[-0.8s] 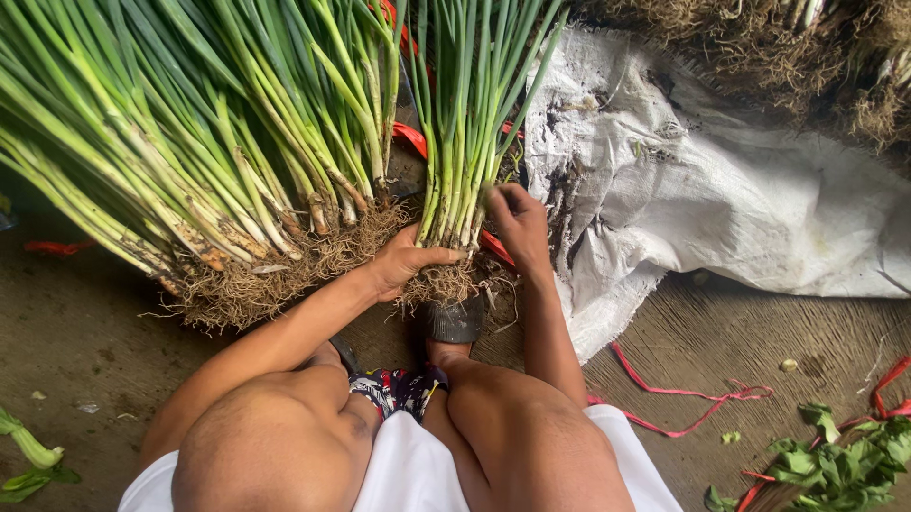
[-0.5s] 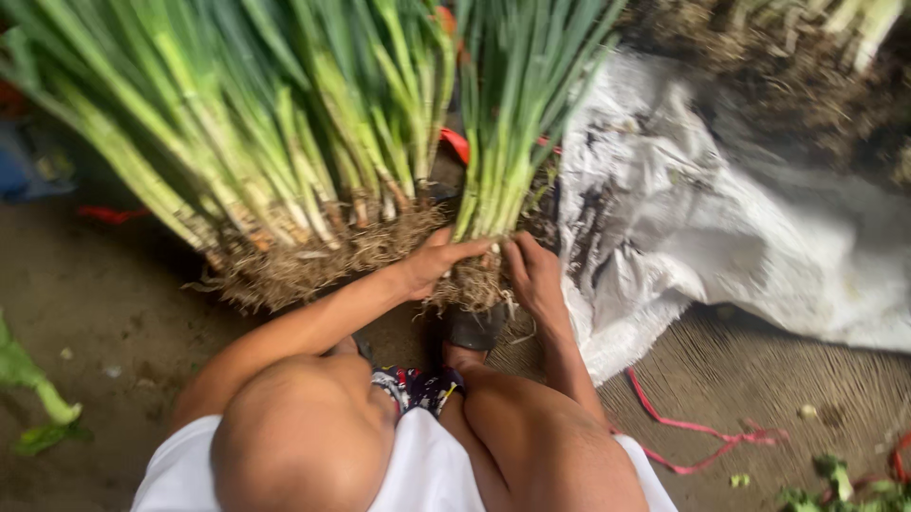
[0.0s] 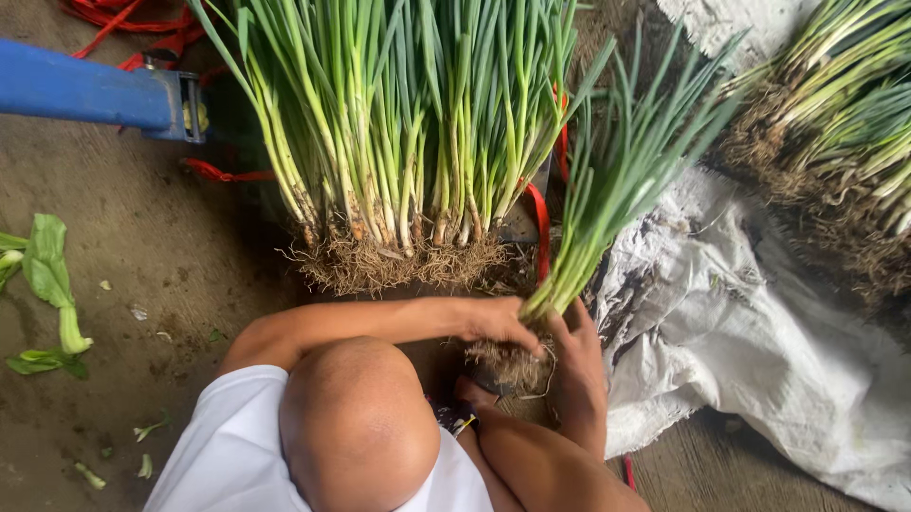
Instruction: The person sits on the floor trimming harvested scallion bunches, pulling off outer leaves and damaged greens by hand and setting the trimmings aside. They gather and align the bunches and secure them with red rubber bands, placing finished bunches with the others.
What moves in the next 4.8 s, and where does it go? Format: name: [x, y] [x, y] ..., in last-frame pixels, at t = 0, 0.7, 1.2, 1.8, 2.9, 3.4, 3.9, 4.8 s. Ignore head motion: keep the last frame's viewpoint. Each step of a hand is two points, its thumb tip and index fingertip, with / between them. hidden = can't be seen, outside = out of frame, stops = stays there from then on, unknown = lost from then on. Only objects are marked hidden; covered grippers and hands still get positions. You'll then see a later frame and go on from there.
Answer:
trimmed scallion bunch: [605, 199] [576, 29] [511, 27] [497, 68] [506, 66] [506, 66] hidden hidden
large untrimmed scallion bunch: [814, 54] [814, 54] [814, 54] [814, 54] outside [790, 190] [710, 272] [705, 268]
left hand: [538, 354]/[542, 342] [471, 192]/[475, 157] [522, 151]/[514, 137] [508, 164]/[534, 139] [499, 217]/[509, 173] [542, 310]/[560, 278] [544, 357]/[545, 341] [598, 285]/[612, 294]
right hand: [551, 313]/[554, 295] [511, 188]/[529, 162] [478, 199]/[517, 157] [466, 230]/[490, 190] [725, 99]/[778, 100] [677, 272]/[691, 257] [658, 322]/[669, 316] [603, 346]/[605, 332]

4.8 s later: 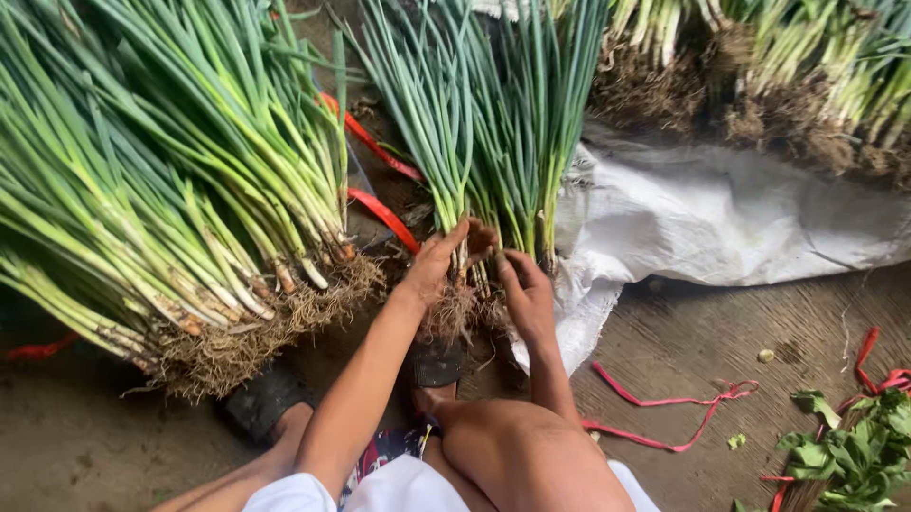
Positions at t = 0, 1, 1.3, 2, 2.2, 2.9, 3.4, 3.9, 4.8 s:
small handful of scallions: [434, 142] [449, 147] [445, 148] [450, 154] [453, 153] [455, 159] [448, 157] [446, 159] [432, 165]
left hand: [463, 219]/[482, 220] [457, 217]/[469, 203] [455, 217]/[466, 201] [458, 211]/[470, 205] [457, 215]/[469, 206] [461, 212]/[453, 187] [452, 213]/[442, 190] [467, 219]/[454, 197] [452, 227]/[453, 212]
right hand: [500, 266]/[498, 254] [484, 263]/[478, 246] [459, 276]/[460, 254] [485, 278]/[482, 269] [459, 268]/[458, 252] [472, 266]/[468, 259] [474, 302]/[479, 301] [463, 273]/[467, 264] [506, 309]/[501, 294]

